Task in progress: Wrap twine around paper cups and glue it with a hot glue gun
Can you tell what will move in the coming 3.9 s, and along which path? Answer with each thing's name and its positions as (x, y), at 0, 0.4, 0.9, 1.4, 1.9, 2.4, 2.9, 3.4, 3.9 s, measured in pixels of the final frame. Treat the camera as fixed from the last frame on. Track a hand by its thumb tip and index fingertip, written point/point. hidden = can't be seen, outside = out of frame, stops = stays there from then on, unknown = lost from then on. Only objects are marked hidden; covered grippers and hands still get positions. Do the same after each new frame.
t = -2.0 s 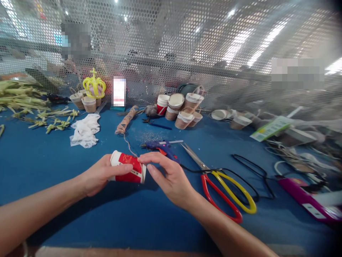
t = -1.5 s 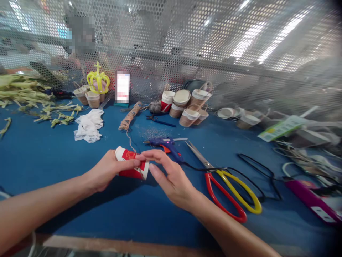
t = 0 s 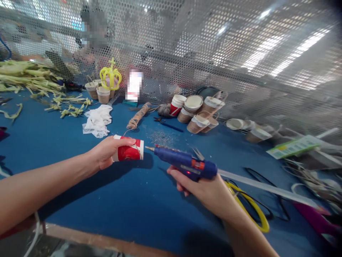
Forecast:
blue hot glue gun: (184, 162) (176, 168) (177, 169) (177, 169) (178, 170) (181, 169) stops
right hand: (169, 169)/(170, 170) (165, 173)/(172, 179) (169, 177)/(175, 182) (169, 175)/(176, 181) (169, 176)/(176, 182) (169, 174)/(179, 181) stops

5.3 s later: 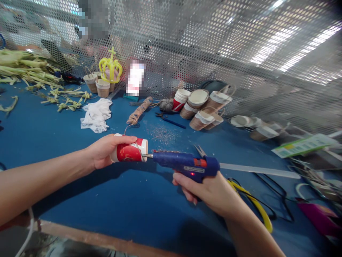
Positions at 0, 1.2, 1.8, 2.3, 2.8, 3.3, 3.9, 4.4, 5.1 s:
red paper cup: (131, 149) (133, 152) (132, 149) (132, 147) (133, 147) (134, 148) (132, 147) (133, 149) (138, 159)
blue hot glue gun: (187, 164) (191, 159) (189, 164) (189, 163) (194, 155) (195, 153) (226, 103) (179, 128) (188, 135)
left hand: (138, 138)/(141, 143) (142, 144)/(142, 148) (141, 143)/(143, 146) (142, 142)/(143, 145) (142, 145)/(139, 145) (143, 147)/(138, 147) (143, 143)/(139, 143) (142, 146)/(139, 146) (148, 165)/(146, 167)
right hand: (172, 172)/(178, 183) (174, 166)/(180, 179) (172, 173)/(180, 187) (172, 172)/(179, 185) (179, 162)/(181, 176) (180, 160)/(181, 174) (208, 115)/(209, 122) (181, 132)/(182, 138) (138, 153)/(134, 149)

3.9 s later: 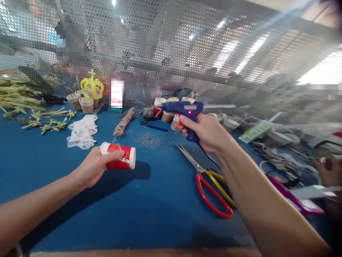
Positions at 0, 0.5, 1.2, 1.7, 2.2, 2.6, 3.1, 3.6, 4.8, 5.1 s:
red paper cup: (119, 157) (120, 159) (125, 166) (127, 166) (127, 165) (127, 166) stops
blue hot glue gun: (185, 110) (160, 133) (164, 139) stops
bundle of jute twine: (125, 122) (125, 122) (125, 122) (130, 126) stops
left hand: (127, 151)/(125, 152) (127, 154)/(125, 154) (134, 170)/(133, 173) (132, 166)/(136, 159) (131, 161)/(130, 160) (131, 161)/(131, 161) (132, 162)/(130, 163) (134, 165)/(132, 165) (132, 165)/(131, 163) (130, 165)/(129, 162)
right hand: (176, 120)/(178, 125) (163, 136)/(165, 140) (124, 161)/(121, 159) (144, 144)/(146, 145) (146, 143)/(148, 144) (146, 142)/(148, 144) (146, 144)/(148, 146) (145, 145)/(146, 147) (143, 148)/(144, 150) (141, 150)/(142, 151)

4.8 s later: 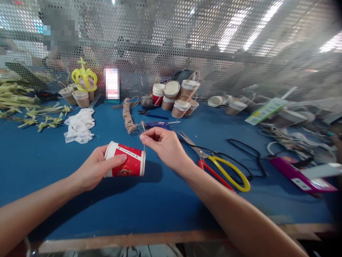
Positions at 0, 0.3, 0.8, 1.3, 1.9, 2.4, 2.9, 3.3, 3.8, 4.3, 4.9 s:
red paper cup: (125, 161) (124, 159) (123, 158) (123, 159) (123, 157) (128, 150) (132, 154) (127, 159) (127, 158) (127, 155) (127, 148)
blue hot glue gun: (159, 126) (159, 126) (159, 126) (159, 126) (159, 126) (159, 126) (159, 126) (159, 126) (159, 126) (161, 124) (163, 119)
left hand: (129, 156)/(129, 154) (127, 155)/(126, 153) (125, 151)/(125, 151) (125, 149)/(124, 150) (125, 154)/(125, 151) (131, 163)/(134, 156) (131, 170)/(142, 164) (133, 154)/(138, 156) (133, 151)/(135, 154) (134, 149)/(135, 150) (133, 140)/(132, 142)
right hand: (141, 137)/(142, 139) (139, 140)/(140, 141) (137, 142)/(139, 144) (136, 143)/(138, 145) (138, 139)/(140, 145) (147, 139)/(150, 151) (151, 147)/(152, 155) (146, 155)/(149, 164) (143, 158)/(130, 153) (161, 130)/(159, 126) (167, 129)/(167, 124)

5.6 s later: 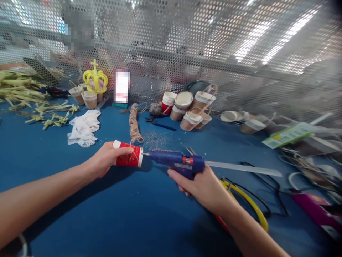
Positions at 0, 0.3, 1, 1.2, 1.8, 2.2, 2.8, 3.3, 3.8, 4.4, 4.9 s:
blue hot glue gun: (178, 162) (179, 165) (178, 168) (179, 168) (180, 168) (180, 165) (183, 164) (185, 162) (182, 167) stops
right hand: (167, 171)/(174, 178) (169, 175)/(170, 176) (169, 174)/(173, 176) (169, 173)/(171, 175) (170, 175)/(173, 181) (169, 174)/(179, 185) (171, 172)/(179, 183) (171, 170)/(180, 182) (171, 175)/(181, 186) (169, 176)/(177, 186) (170, 175)/(178, 186)

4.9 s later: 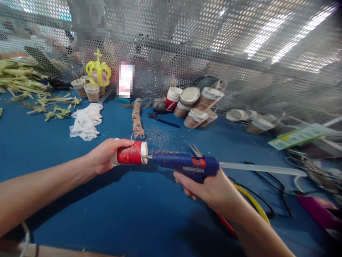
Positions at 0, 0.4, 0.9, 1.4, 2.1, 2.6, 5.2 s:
blue hot glue gun: (187, 164) (186, 165) (190, 161) (191, 159) (192, 134) (178, 128) (185, 135)
left hand: (134, 143)/(138, 146) (134, 142)/(138, 146) (139, 145)/(137, 149) (139, 145)/(137, 147) (138, 154)/(136, 153) (137, 155)/(137, 155) (141, 168)/(141, 169)
right hand: (173, 171)/(181, 183) (174, 173)/(181, 184) (175, 167)/(182, 178) (175, 167)/(182, 178) (185, 138)/(186, 147) (178, 133)/(180, 132) unknown

